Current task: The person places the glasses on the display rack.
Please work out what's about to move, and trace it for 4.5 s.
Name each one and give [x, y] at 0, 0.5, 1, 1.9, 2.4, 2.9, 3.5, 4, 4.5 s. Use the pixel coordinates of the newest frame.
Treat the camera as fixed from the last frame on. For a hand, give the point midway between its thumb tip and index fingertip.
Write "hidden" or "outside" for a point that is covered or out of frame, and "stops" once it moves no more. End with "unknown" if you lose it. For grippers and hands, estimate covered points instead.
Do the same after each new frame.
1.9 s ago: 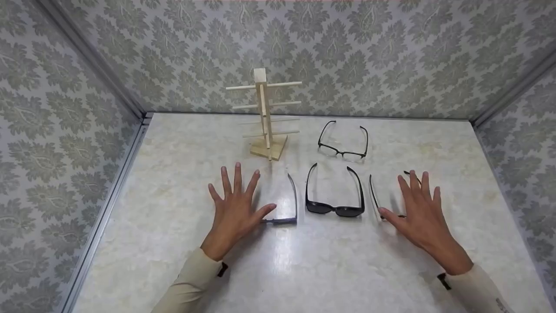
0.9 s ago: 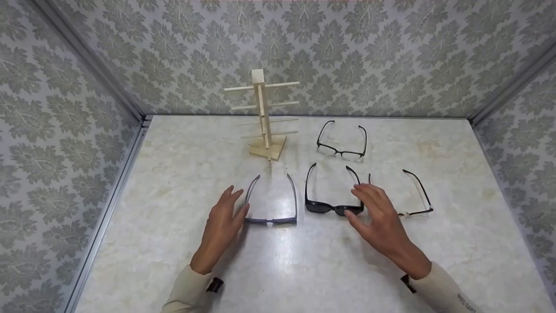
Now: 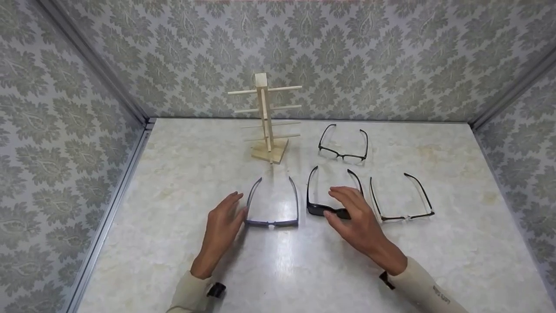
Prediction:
purple-framed sunglasses: [271, 223] [271, 223] [271, 223] [271, 223] [271, 224] [272, 221] [278, 206] [280, 201] [282, 199]
left hand: [241, 200] [239, 203] [240, 209] [240, 208] [241, 209] [241, 205] [247, 194] [249, 191] [252, 188]
right hand: [321, 201] [309, 208] [297, 217] [290, 211] [288, 213] [291, 209] [296, 194] [297, 188] [300, 184]

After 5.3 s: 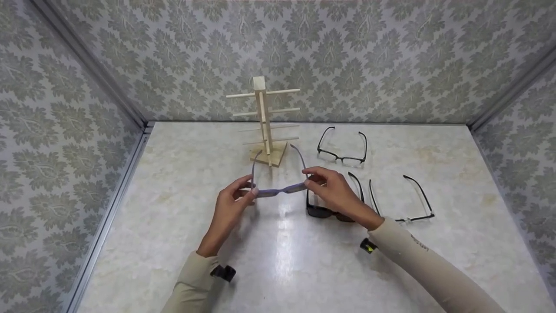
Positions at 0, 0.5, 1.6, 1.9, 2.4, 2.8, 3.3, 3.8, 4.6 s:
purple-framed sunglasses: [281, 190] [277, 182] [271, 164] stops
left hand: [252, 181] [249, 173] [243, 155] [244, 154] [244, 152] [239, 151] [240, 165] [259, 178] [282, 189]
right hand: [298, 176] [294, 168] [287, 152] [287, 150] [287, 150] [289, 146] [306, 148] [321, 160] [348, 186]

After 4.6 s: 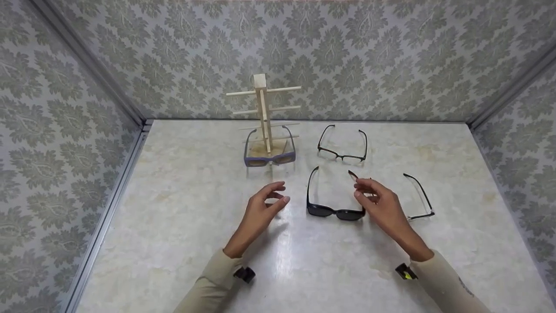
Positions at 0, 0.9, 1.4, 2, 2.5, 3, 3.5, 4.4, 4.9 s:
black sunglasses: [334, 211] [334, 211] [335, 212] [335, 212] [334, 212] [330, 212] [327, 211] [308, 199] [293, 193]
left hand: [282, 188] [299, 195] [306, 197] [307, 196] [305, 196] [299, 198] [295, 198] [274, 189] [259, 184]
right hand: [348, 185] [357, 205] [355, 206] [354, 206] [353, 206] [349, 204] [346, 201] [328, 187] [314, 179]

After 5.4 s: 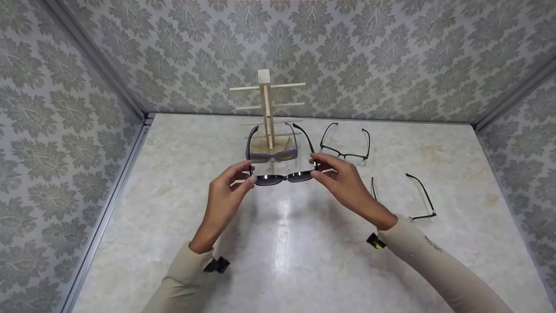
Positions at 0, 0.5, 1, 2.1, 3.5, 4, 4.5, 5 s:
black sunglasses: [285, 177] [280, 165] [278, 158] [271, 142] stops
left hand: [250, 168] [246, 157] [245, 149] [239, 133] [235, 131] [230, 146] [246, 165] [267, 179]
right hand: [305, 163] [300, 151] [297, 144] [290, 129] [295, 125] [314, 133] [329, 149] [354, 156]

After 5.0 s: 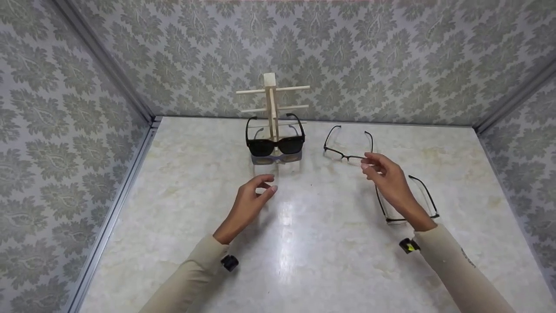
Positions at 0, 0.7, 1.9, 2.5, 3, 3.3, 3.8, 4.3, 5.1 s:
thin dark-framed eyeglasses with metal bridge: [411, 218] [411, 218] [411, 218] [411, 218] [411, 218] [411, 213] [411, 214] [408, 212] [393, 203]
left hand: [272, 180] [305, 188] [341, 200] [363, 207] [376, 213] [382, 215] [384, 216] [382, 210] [366, 199]
right hand: [357, 158] [384, 171] [419, 193] [425, 199] [422, 201] [422, 204] [423, 205] [424, 204] [412, 200]

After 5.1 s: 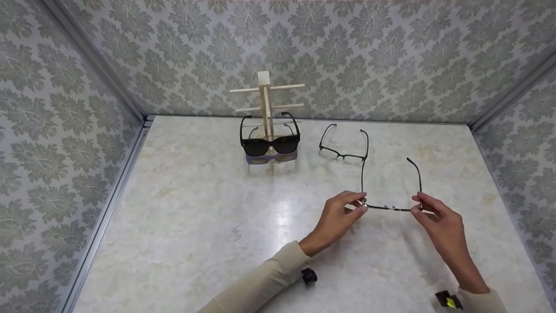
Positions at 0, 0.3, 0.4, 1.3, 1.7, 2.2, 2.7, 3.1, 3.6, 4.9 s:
thin dark-framed eyeglasses with metal bridge: [390, 208] [381, 205] [378, 205] [358, 197] [350, 193] [341, 188] [335, 184] [327, 182] [315, 178] [285, 158]
left hand: [362, 199] [354, 196] [351, 195] [331, 187] [322, 181] [313, 177] [305, 173] [297, 171] [283, 169] [251, 150]
right hand: [408, 198] [400, 197] [397, 196] [376, 191] [369, 186] [361, 181] [356, 177] [348, 174] [336, 169] [308, 146]

